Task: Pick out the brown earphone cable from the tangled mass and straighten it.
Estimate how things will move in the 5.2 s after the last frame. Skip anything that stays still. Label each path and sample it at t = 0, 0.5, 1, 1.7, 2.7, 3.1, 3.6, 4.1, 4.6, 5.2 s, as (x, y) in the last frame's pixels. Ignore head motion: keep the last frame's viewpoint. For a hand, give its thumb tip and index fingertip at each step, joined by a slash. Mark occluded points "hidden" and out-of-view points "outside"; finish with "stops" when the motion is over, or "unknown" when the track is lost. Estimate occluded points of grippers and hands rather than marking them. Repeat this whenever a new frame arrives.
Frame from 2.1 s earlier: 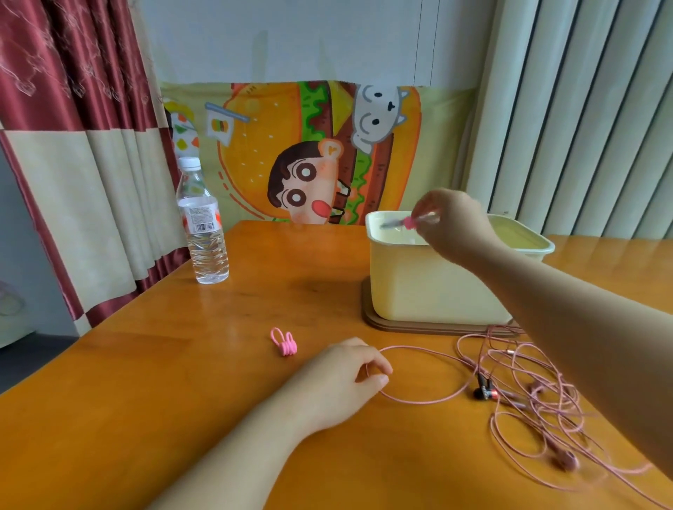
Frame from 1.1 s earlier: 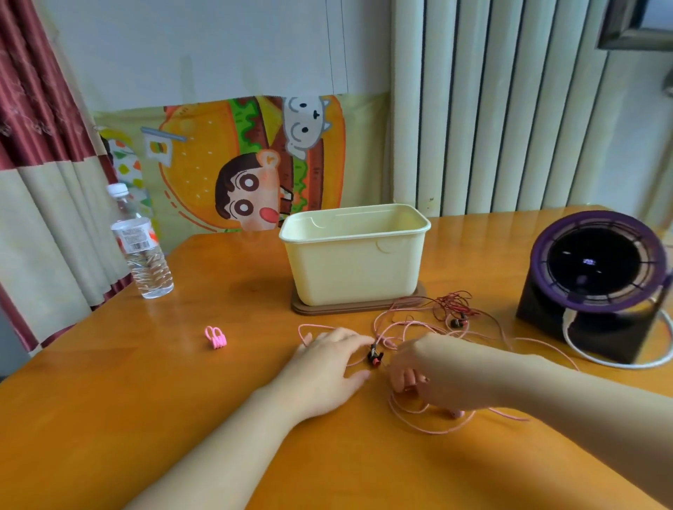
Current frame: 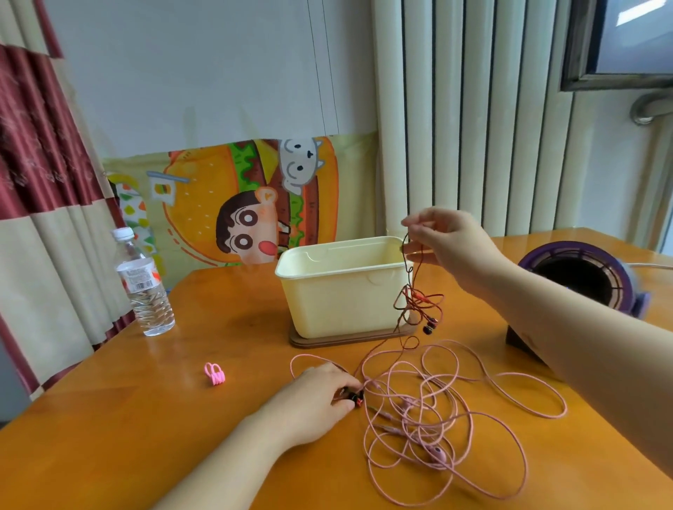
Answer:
reddish-brown earphone cable: (417, 307) (359, 290) (270, 263) (285, 267) (306, 326) (299, 313) (302, 341) (312, 355) (319, 342) (333, 327)
tangled pink earphone cable: (423, 415) (423, 415) (423, 415) (423, 380) (393, 370) stops
left hand: (356, 396)/(368, 378) (354, 269)/(348, 252) (240, 255)/(250, 235) (258, 255)/(272, 243) (277, 322)/(281, 321) (238, 317)/(242, 318) (243, 309)/(250, 317) (240, 299)/(249, 307) (259, 308)/(259, 315) (256, 319)/(261, 318)
right hand: (409, 226)/(402, 225) (313, 192)/(311, 192) (328, 348)/(318, 340) (334, 296)/(333, 302) (301, 296)/(296, 312) (320, 297)/(322, 298) (320, 299)/(309, 305) (289, 333)/(283, 318) (334, 321)/(315, 314) (337, 291)/(333, 283)

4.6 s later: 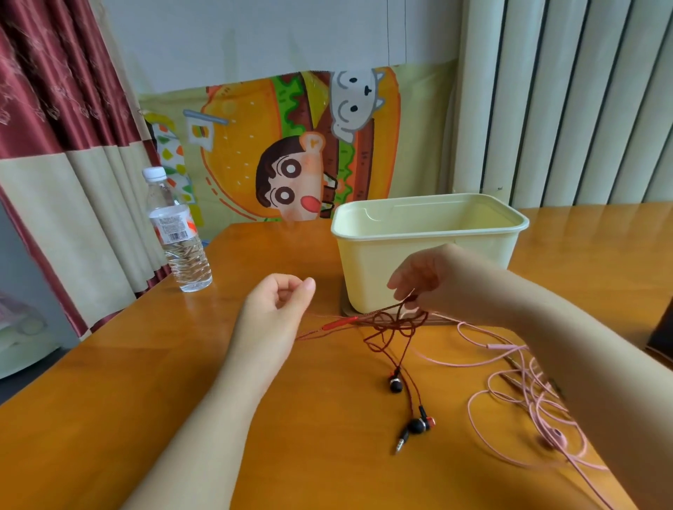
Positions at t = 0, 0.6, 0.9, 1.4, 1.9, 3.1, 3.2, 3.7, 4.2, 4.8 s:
reddish-brown earphone cable: (389, 326) (407, 307) (395, 301) (382, 277) (387, 290) (309, 312) (307, 310) (322, 333) (324, 330) (329, 343)
left hand: (315, 275)/(314, 284) (309, 289)/(314, 287) (252, 273)/(257, 282) (252, 273)/(258, 286) (315, 287)/(321, 286) (305, 295)/(311, 291) (288, 287)/(301, 287) (317, 300)/(339, 309) (310, 302)/(341, 310) (362, 315)/(355, 319)
right hand: (412, 300)/(388, 290) (420, 261)/(415, 250) (415, 295)/(410, 295) (440, 209)/(373, 268) (401, 219)/(373, 278) (380, 253)/(386, 262) (384, 239)/(394, 253) (349, 302)/(338, 296) (344, 307)/(326, 291) (351, 293)/(340, 292)

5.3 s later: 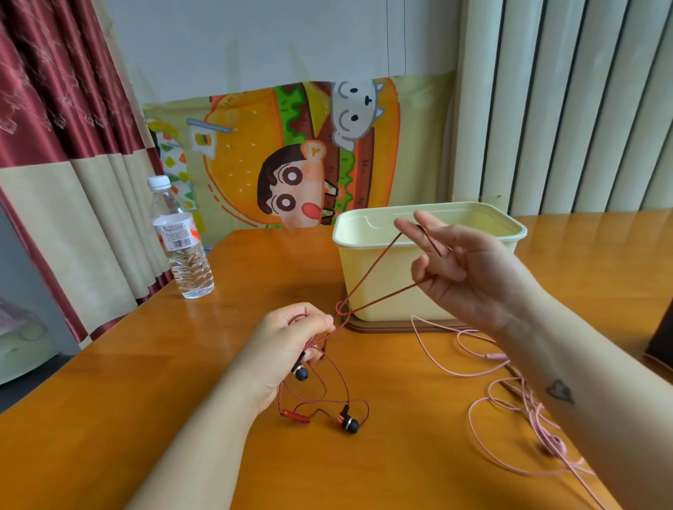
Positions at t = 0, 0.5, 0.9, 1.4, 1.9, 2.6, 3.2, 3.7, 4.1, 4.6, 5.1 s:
reddish-brown earphone cable: (331, 336) (337, 347) (341, 350) (336, 353) (351, 354) (348, 353) (323, 340) (335, 351) stops
left hand: (330, 315)/(335, 329) (341, 324)/(342, 343) (351, 319)/(351, 339) (337, 324)/(335, 346) (349, 327)/(349, 339) (338, 300)/(348, 321) (306, 318)/(313, 338) (321, 327)/(310, 340) (334, 314)/(328, 316) (339, 322)/(343, 315) (326, 305)/(336, 306)
right hand: (423, 233)/(408, 215) (395, 266)/(392, 245) (359, 281)/(358, 287) (357, 309)/(355, 314) (383, 261)/(380, 265) (350, 304)/(351, 308) (427, 205)/(426, 184) (410, 234)/(393, 255) (389, 248)/(374, 271) (378, 265)/(404, 205) (382, 272)/(370, 272)

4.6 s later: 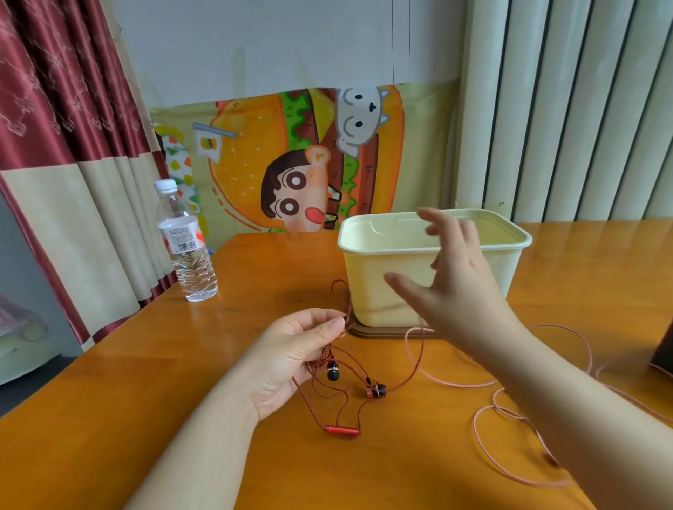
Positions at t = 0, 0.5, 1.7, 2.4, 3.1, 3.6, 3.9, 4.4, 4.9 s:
reddish-brown earphone cable: (342, 360) (343, 355) (320, 323) (344, 338) (367, 342) (353, 337) (348, 328) (344, 324) (350, 319)
left hand: (345, 327)/(349, 320) (332, 311)/(342, 312) (287, 277)/(289, 262) (320, 299)/(327, 266) (353, 318)/(354, 290) (332, 297)/(337, 303) (301, 273)/(293, 302) (311, 277)/(318, 248) (306, 291)/(270, 257)
right hand: (385, 271)/(410, 212) (388, 278)/(376, 278) (390, 288)/(400, 299) (356, 285)/(357, 290) (358, 299)/(357, 308) (360, 292)/(365, 305) (383, 282)/(383, 281) (386, 262)/(361, 283) (395, 256)/(373, 229)

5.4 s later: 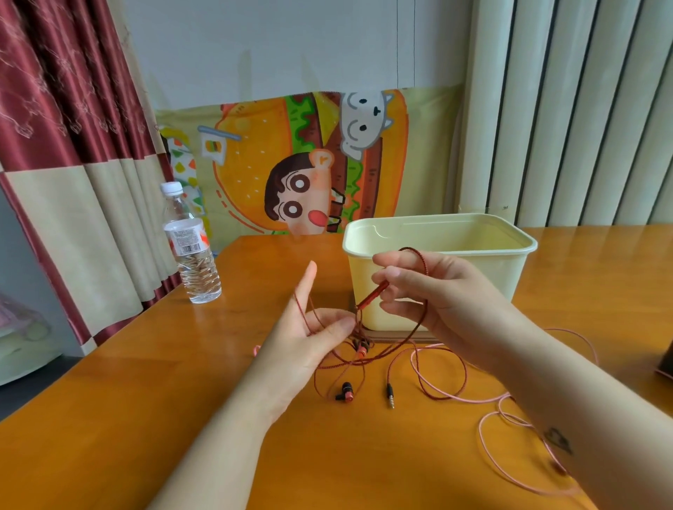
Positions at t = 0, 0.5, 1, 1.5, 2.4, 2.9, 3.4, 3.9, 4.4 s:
reddish-brown earphone cable: (373, 336) (379, 337) (374, 343) (376, 319) (380, 320) (378, 362) (373, 358) (382, 350) (387, 374)
left hand: (356, 316)/(314, 251) (361, 333)/(319, 258) (316, 304)/(329, 278) (298, 292)/(308, 270) (265, 286)/(278, 279) (303, 291)/(346, 286) (290, 279)/(331, 272) (328, 336)/(344, 291) (396, 320)/(403, 329)
right hand: (384, 275)/(367, 263) (393, 279)/(412, 218) (367, 327)/(374, 340) (394, 273)/(394, 293) (402, 269)/(396, 284) (372, 298)/(375, 316) (350, 317)/(350, 333) (379, 277)/(359, 264) (379, 274)/(367, 313)

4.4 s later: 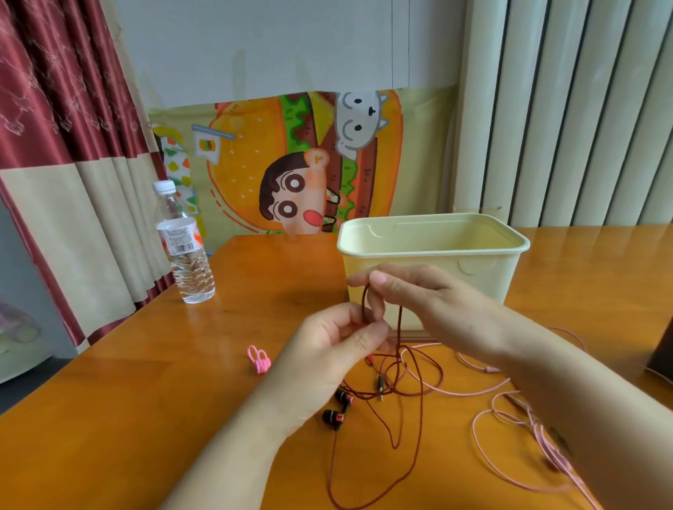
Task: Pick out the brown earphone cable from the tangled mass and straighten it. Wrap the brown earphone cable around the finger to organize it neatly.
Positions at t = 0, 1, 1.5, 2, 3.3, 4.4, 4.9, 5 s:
reddish-brown earphone cable: (381, 373) (360, 317) (407, 303) (349, 365) (379, 354) (373, 379) (367, 378) (368, 376)
left hand: (390, 319)/(396, 328) (220, 261)/(229, 259) (247, 263)/(270, 266) (257, 288)/(318, 344) (382, 330)/(385, 328) (393, 352)/(393, 356) (365, 338)/(379, 341) (357, 331)/(384, 340)
right hand: (372, 272)/(361, 312) (447, 272)/(427, 300) (561, 249)/(498, 263) (447, 306)/(467, 351) (391, 337)/(381, 334) (388, 358)/(394, 368) (394, 368)/(391, 372) (398, 359)/(395, 367)

